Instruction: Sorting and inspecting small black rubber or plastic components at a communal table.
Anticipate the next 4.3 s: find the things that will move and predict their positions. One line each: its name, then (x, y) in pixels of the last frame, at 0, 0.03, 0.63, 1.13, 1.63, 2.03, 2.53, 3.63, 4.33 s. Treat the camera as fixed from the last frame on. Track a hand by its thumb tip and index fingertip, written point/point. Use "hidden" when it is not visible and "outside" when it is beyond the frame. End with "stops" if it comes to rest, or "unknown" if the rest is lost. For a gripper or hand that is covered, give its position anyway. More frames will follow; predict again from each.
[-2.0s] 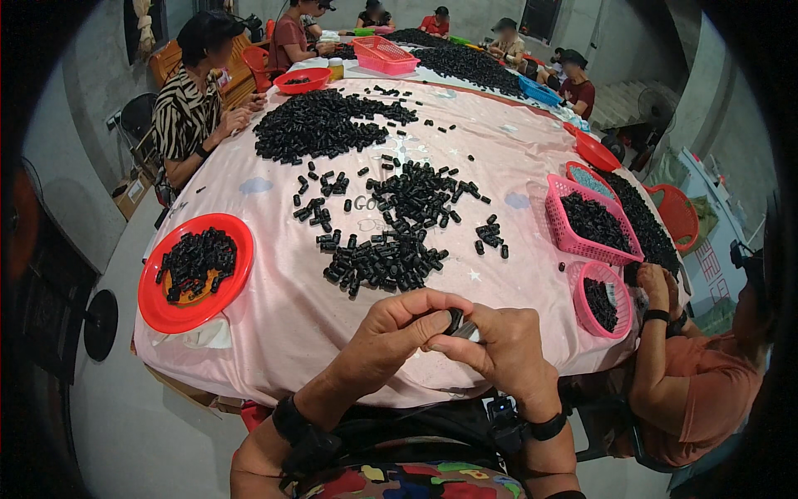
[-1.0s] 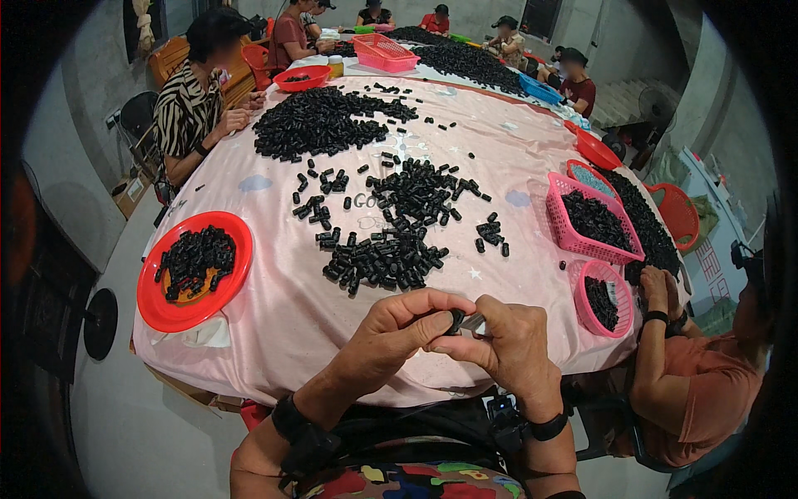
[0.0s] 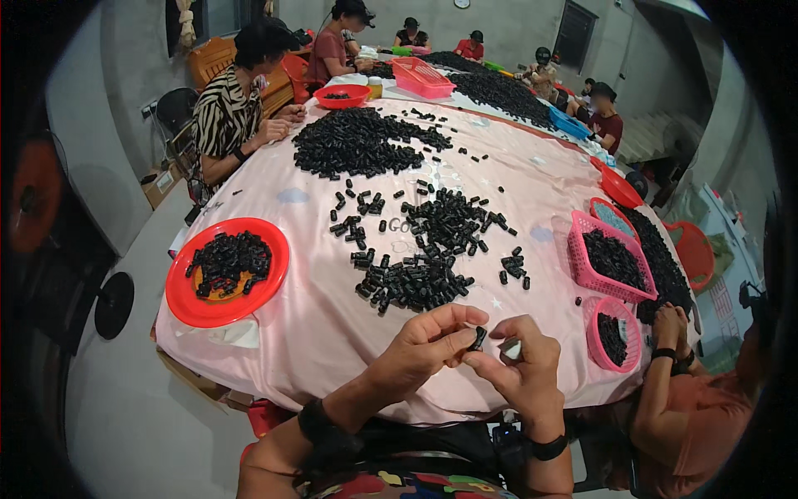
small metal trimming blade: (511, 349) (513, 349) (512, 348) (520, 348) (516, 352) (510, 362) (507, 355) (489, 342) (510, 348)
left hand: (469, 333)/(485, 322) (469, 332)/(484, 320) (466, 328)/(477, 322) (457, 319)/(472, 317) (461, 323)/(475, 317) (462, 326)/(477, 321) (458, 321)/(474, 317) (464, 333)/(483, 328) (460, 326)/(475, 319)
right hand: (466, 357)/(493, 338) (470, 353)/(494, 334) (479, 341)/(479, 325) (487, 339)/(489, 326) (478, 344)/(490, 328) (469, 356)/(484, 321) (465, 356)/(490, 340) (456, 362)/(482, 338) (476, 345)/(487, 316)

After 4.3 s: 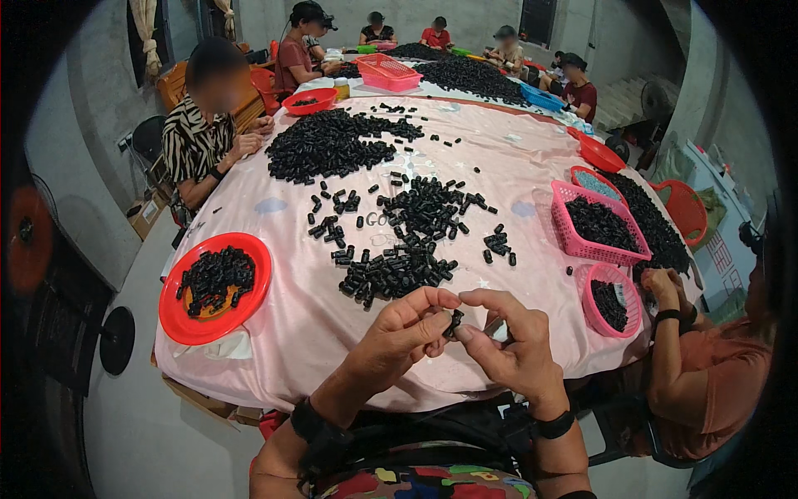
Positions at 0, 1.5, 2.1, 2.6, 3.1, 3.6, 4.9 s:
small metal trimming blade: (497, 331) (481, 325) (475, 327) (473, 330) (477, 326) (474, 326) (499, 336)
right hand: (461, 331)/(469, 300) (443, 348)/(473, 325) (440, 354)/(475, 328) (439, 355)/(470, 327) (442, 354)/(481, 329) (443, 351)/(477, 324) (458, 334)/(472, 316)

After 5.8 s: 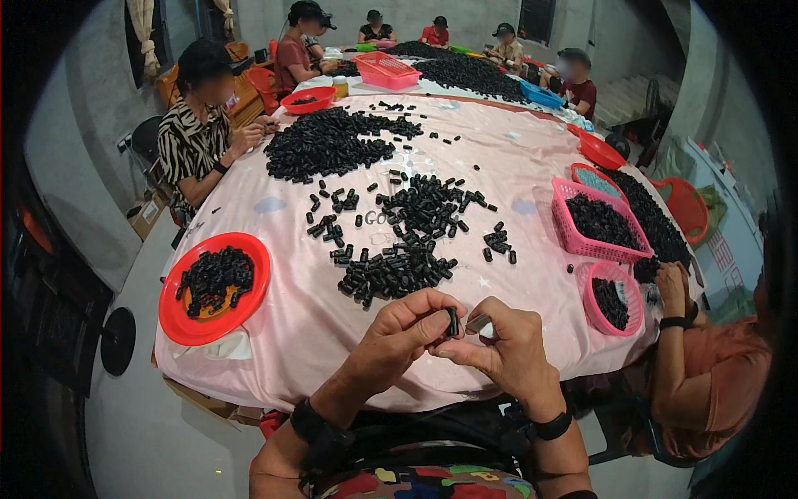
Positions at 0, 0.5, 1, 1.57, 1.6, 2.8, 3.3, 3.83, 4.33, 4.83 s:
small metal trimming blade: (479, 326) (475, 325) (474, 327) (474, 328) (473, 331) (500, 328) (502, 331) (508, 330) (504, 334) (489, 331)
right hand: (441, 352)/(473, 328) (437, 356)/(476, 330) (439, 356)/(476, 330) (439, 355)/(476, 333) (439, 355)/(475, 332) (465, 326)/(462, 306) (467, 328)/(466, 309) (470, 324)/(471, 306) (459, 332)/(470, 312) (446, 346)/(477, 325)

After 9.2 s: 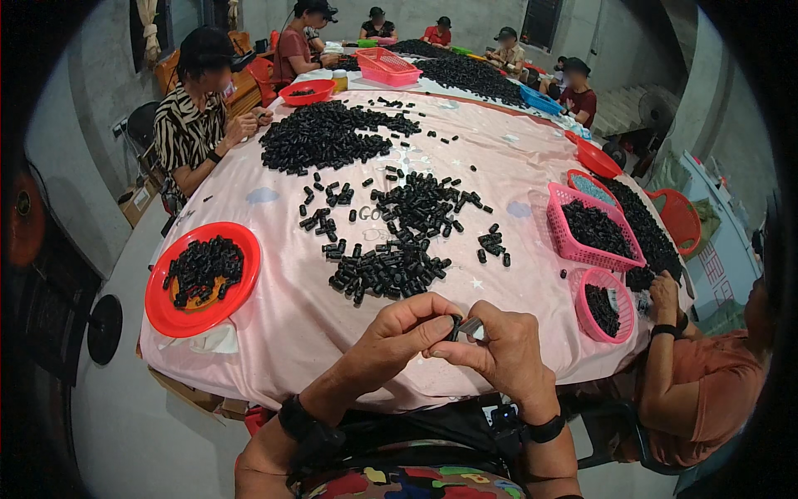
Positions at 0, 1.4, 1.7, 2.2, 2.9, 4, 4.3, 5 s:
small metal trimming blade: (473, 327) (502, 338) (502, 335) (507, 330) (511, 329) (477, 327) stops
right hand: (435, 355)/(472, 331) (468, 331)/(461, 315) (470, 333)/(466, 314) (475, 323)/(470, 309) (475, 323)/(477, 308) (439, 357)/(479, 330) stops

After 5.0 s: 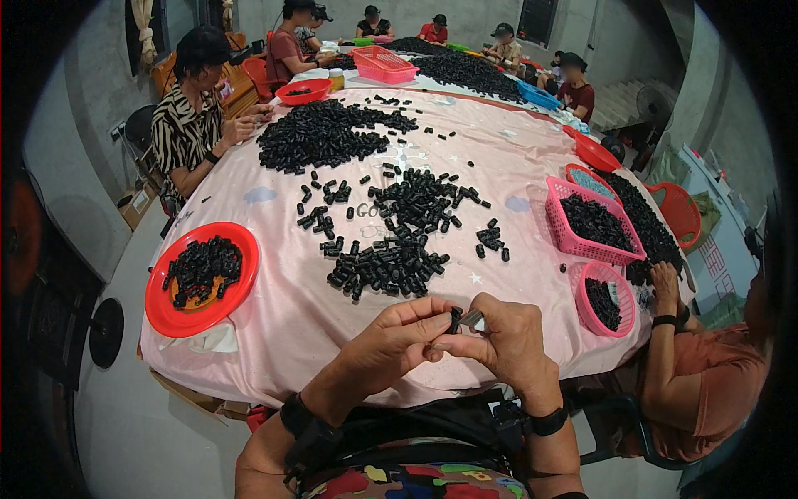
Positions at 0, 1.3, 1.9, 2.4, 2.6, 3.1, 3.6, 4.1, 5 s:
small black cylindrical component: (454, 319) (454, 311) (234, 234) hidden hidden hidden hidden hidden hidden
small metal trimming blade: (474, 321) (497, 321) (507, 308) (511, 308) (511, 309) (504, 311) (482, 330) (497, 328) (511, 324)
small black cylindrical component: (357, 293) (357, 293) (357, 293) (357, 293) (357, 293) (363, 287) (441, 319) (452, 320) (458, 315)
left hand: (444, 314)/(460, 312) (439, 313)/(456, 311) (229, 233)/(234, 233) (256, 228)/(263, 221) (356, 276)/(356, 275) (369, 294)/(363, 275) (431, 329)/(439, 306) (442, 325)/(453, 311) (451, 330)/(450, 309)
right hand: (437, 352)/(475, 324) (459, 319)/(454, 304) (475, 296)/(475, 296) (478, 297)/(481, 298) (480, 299)/(481, 298) (474, 305)/(475, 304) (449, 332)/(445, 304) (461, 329)/(452, 306) (472, 326)/(468, 302)

